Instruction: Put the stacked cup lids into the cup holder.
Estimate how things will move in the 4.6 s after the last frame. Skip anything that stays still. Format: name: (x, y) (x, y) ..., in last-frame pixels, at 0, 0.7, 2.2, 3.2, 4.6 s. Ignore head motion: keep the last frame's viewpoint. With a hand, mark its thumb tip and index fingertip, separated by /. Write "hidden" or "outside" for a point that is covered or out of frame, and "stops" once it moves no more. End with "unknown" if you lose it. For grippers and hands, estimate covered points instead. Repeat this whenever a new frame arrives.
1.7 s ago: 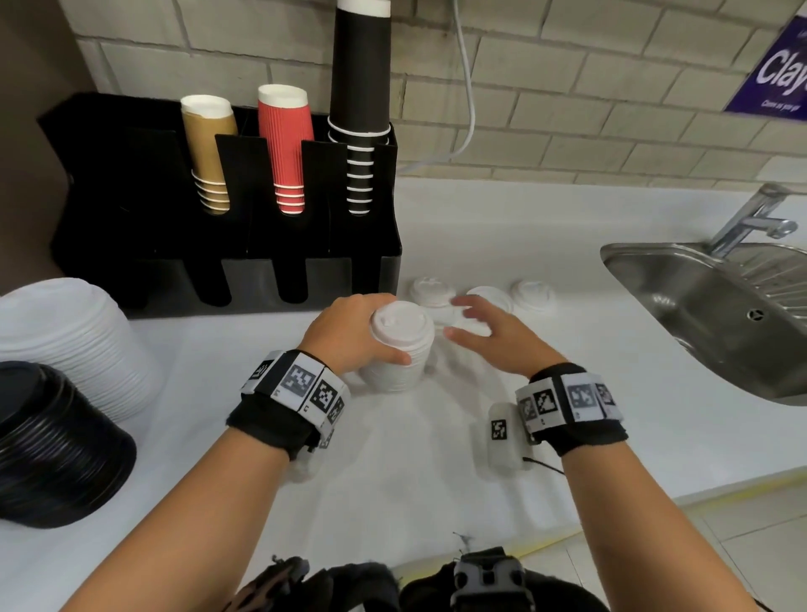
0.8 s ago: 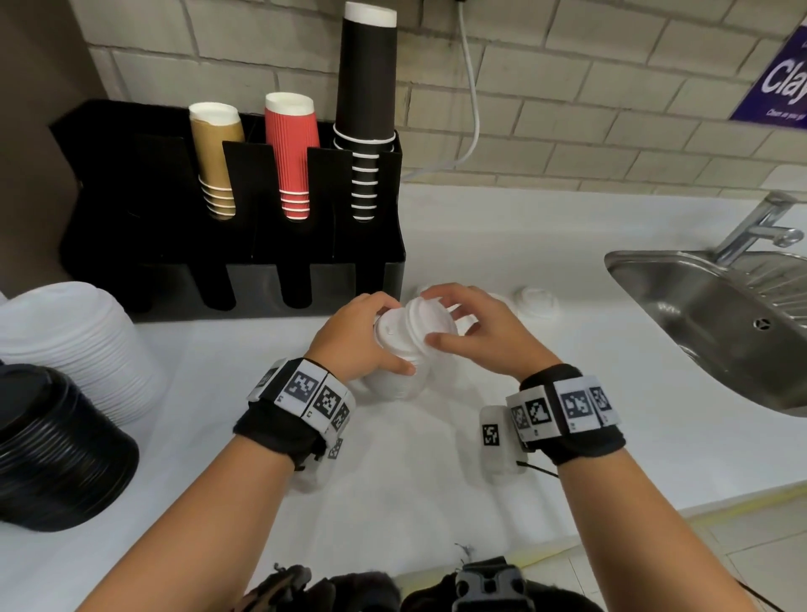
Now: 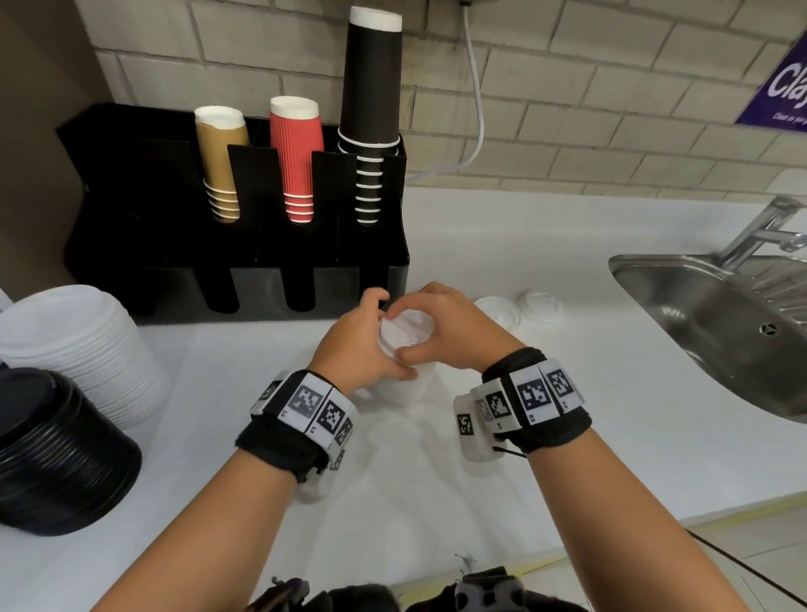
white cup lid: hidden (452, 324) (409, 330) (409, 329) hidden
white cup lid: (435, 301) (435, 301) hidden (421, 298) (408, 328)
left hand: (417, 375)/(395, 296) (418, 373)/(417, 323) (418, 372)/(364, 260) (418, 366)/(412, 315) (421, 359)/(364, 261)
right hand: (397, 354)/(383, 316) (440, 343)/(445, 318) (405, 350)/(393, 304) (423, 322)/(427, 306) (406, 348)/(393, 311)

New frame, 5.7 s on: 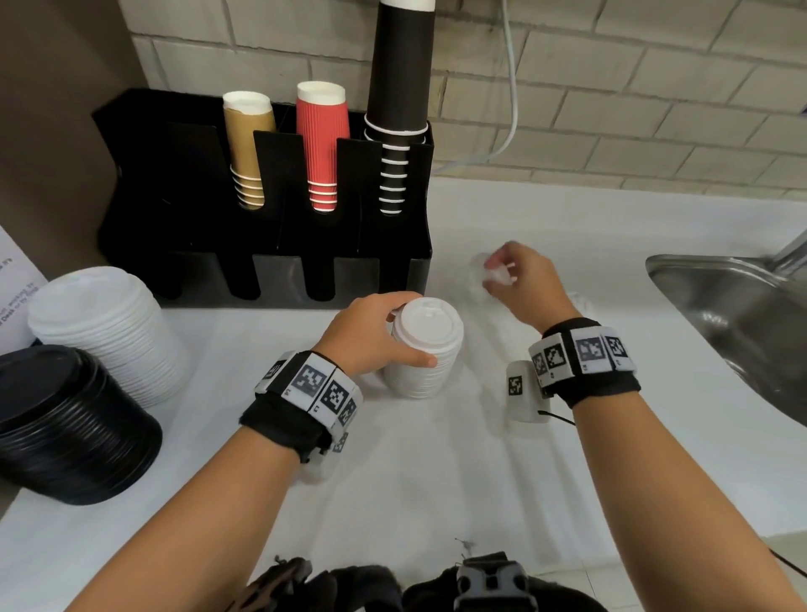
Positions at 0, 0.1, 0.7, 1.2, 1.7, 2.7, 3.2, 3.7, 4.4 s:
white cup lid: (490, 273) (471, 267) (433, 321) (428, 323) (426, 322) (426, 322) hidden hidden hidden
white cup lid: (579, 304) (579, 304) (579, 304) (579, 304) (579, 304) (451, 296) (429, 317) (427, 318) hidden
left hand: (435, 363)/(433, 306) (436, 364)/(432, 307) (438, 364)/(410, 281) (437, 366)/(402, 273) (431, 363)/(438, 304) (430, 362)/(431, 293) (435, 359)/(395, 261) (434, 357)/(390, 263) (449, 333)/(402, 257)
right hand: (487, 278)/(487, 264) (490, 251)/(489, 240) (429, 346)/(423, 291) (420, 344)/(409, 302) (476, 287)/(481, 273) (454, 300)/(450, 275) (422, 334)/(418, 303) (416, 336)/(413, 304) (439, 334)/(428, 287)

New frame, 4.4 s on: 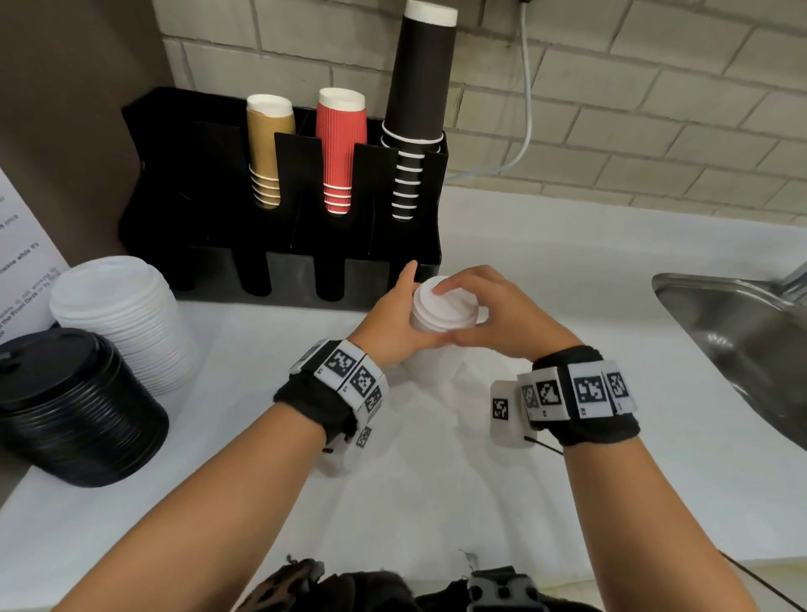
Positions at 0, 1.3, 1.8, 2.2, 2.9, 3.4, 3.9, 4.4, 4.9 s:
small stack of white lids: (444, 307) (399, 249) (273, 258) (293, 256) (274, 246) (237, 191) (242, 242) (247, 283) (229, 265)
left hand: (455, 338)/(412, 262) (346, 270)/(342, 242) (288, 253)/(303, 228) (301, 248)/(318, 232) (271, 238)/(297, 226) (229, 259)/(234, 249) (250, 295)/(255, 294) (252, 299)/(258, 301) (265, 280)/(274, 278)
right hand: (446, 339)/(436, 292) (402, 290)/(383, 219) (286, 290)/(271, 216) (309, 292)/(290, 222) (290, 287)/(276, 217) (245, 229)/(254, 175) (261, 284)/(257, 264) (264, 285)/(266, 277) (399, 291)/(409, 257)

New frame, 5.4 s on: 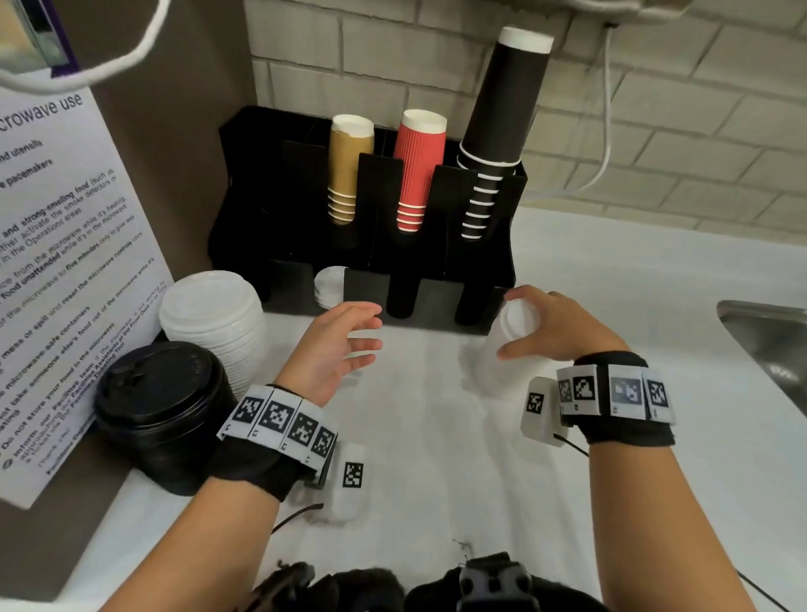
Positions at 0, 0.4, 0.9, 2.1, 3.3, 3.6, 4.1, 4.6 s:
small stack of white lids: (517, 323) (419, 293) (380, 297) (367, 297) (321, 257) (318, 269) (321, 275) (333, 268)
left hand: (370, 307)/(382, 305) (412, 301)/(408, 263) (396, 299)/(382, 258) (392, 305)/(379, 261) (356, 321)/(353, 325) (358, 324)/(357, 326) (357, 324)/(359, 326) (356, 307)/(365, 308)
right hand: (499, 354)/(505, 295) (402, 335)/(406, 256) (375, 337)/(374, 259) (370, 338)/(366, 261) (328, 287)/(323, 247) (327, 272)/(314, 234) (325, 304)/(322, 261) (475, 342)/(486, 294)

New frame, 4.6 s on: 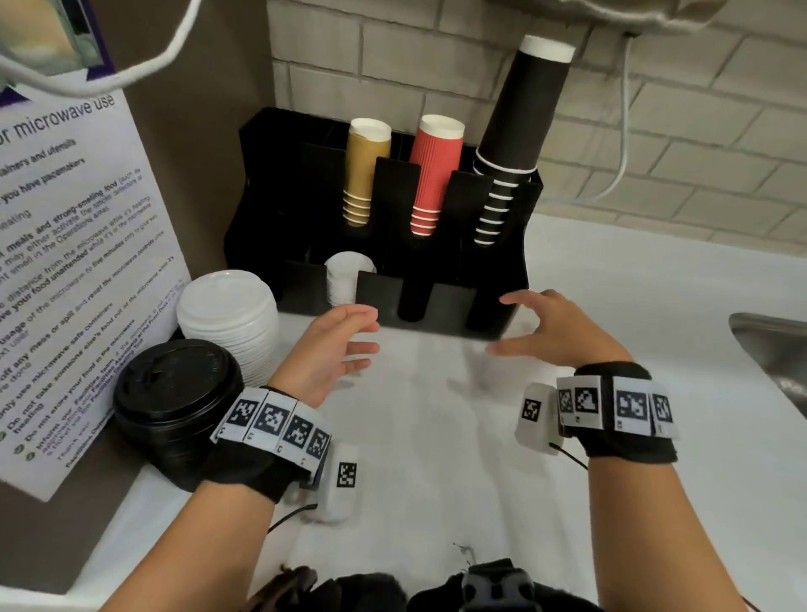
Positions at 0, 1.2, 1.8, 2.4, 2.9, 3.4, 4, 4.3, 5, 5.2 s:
small stack of white lids: hidden (427, 309) (419, 304) (346, 222) (335, 262) (332, 265) (347, 257) stops
small stack of white lids: hidden hidden hidden hidden hidden hidden hidden (518, 352) (452, 329) (447, 329)
left hand: (371, 310)/(379, 311) (451, 350)/(420, 270) (440, 346)/(408, 265) (396, 327)/(392, 315) (389, 328)/(388, 323) (384, 334)/(382, 325) (381, 316)/(386, 309) (396, 321)/(402, 313) (469, 374)/(450, 283) (463, 369)/(447, 281)
right hand: (488, 349)/(499, 300) (423, 333)/(424, 276) (418, 328)/(415, 274) (342, 250)/(338, 193) (348, 290)/(332, 244) (348, 288)/(335, 255) (498, 328)/(510, 312) (496, 381)/(514, 329) (440, 352)/(440, 296) (444, 347)/(441, 292)

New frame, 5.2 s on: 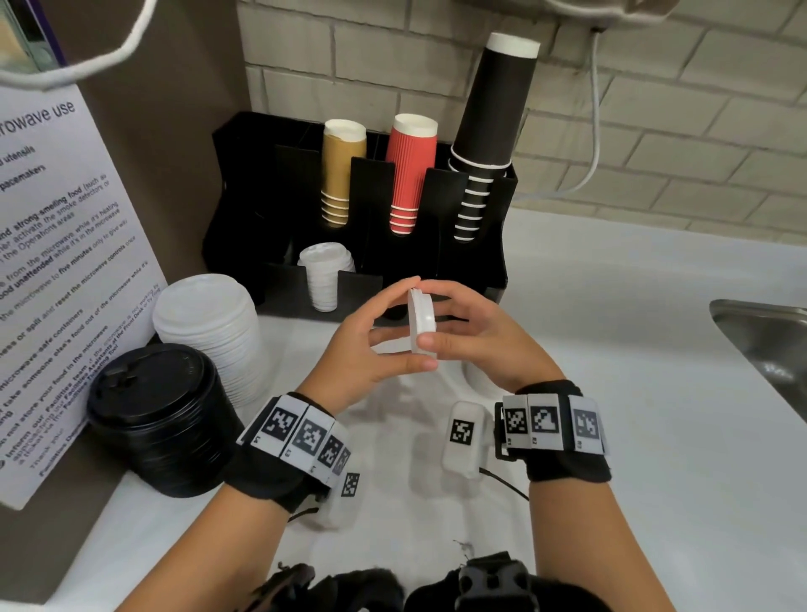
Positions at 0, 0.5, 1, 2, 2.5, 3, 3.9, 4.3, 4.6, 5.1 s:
small stack of white lids: (421, 323) (399, 317) (415, 321) (401, 304) (375, 254) (310, 241) (313, 251) (326, 250) stops
thin stack of white lids: hidden (502, 347) (447, 320) (414, 305) hidden hidden hidden hidden hidden hidden
left hand: (437, 362)/(420, 276) (419, 351)/(395, 279) (436, 358)/(417, 283) (417, 342)/(393, 263) (395, 318)/(349, 260) (372, 333)/(365, 324) (369, 331)/(362, 322) (363, 322)/(367, 317) (374, 325)/(378, 320) (376, 331)/(380, 326)
right hand: (418, 341)/(415, 288) (484, 371)/(495, 324) (452, 327)/(448, 278) (417, 317)/(405, 271) (365, 272)/(372, 224) (319, 268)/(309, 222) (319, 275)/(327, 245) (462, 287)/(461, 297) (478, 374)/(490, 331) (480, 381)/(494, 330)

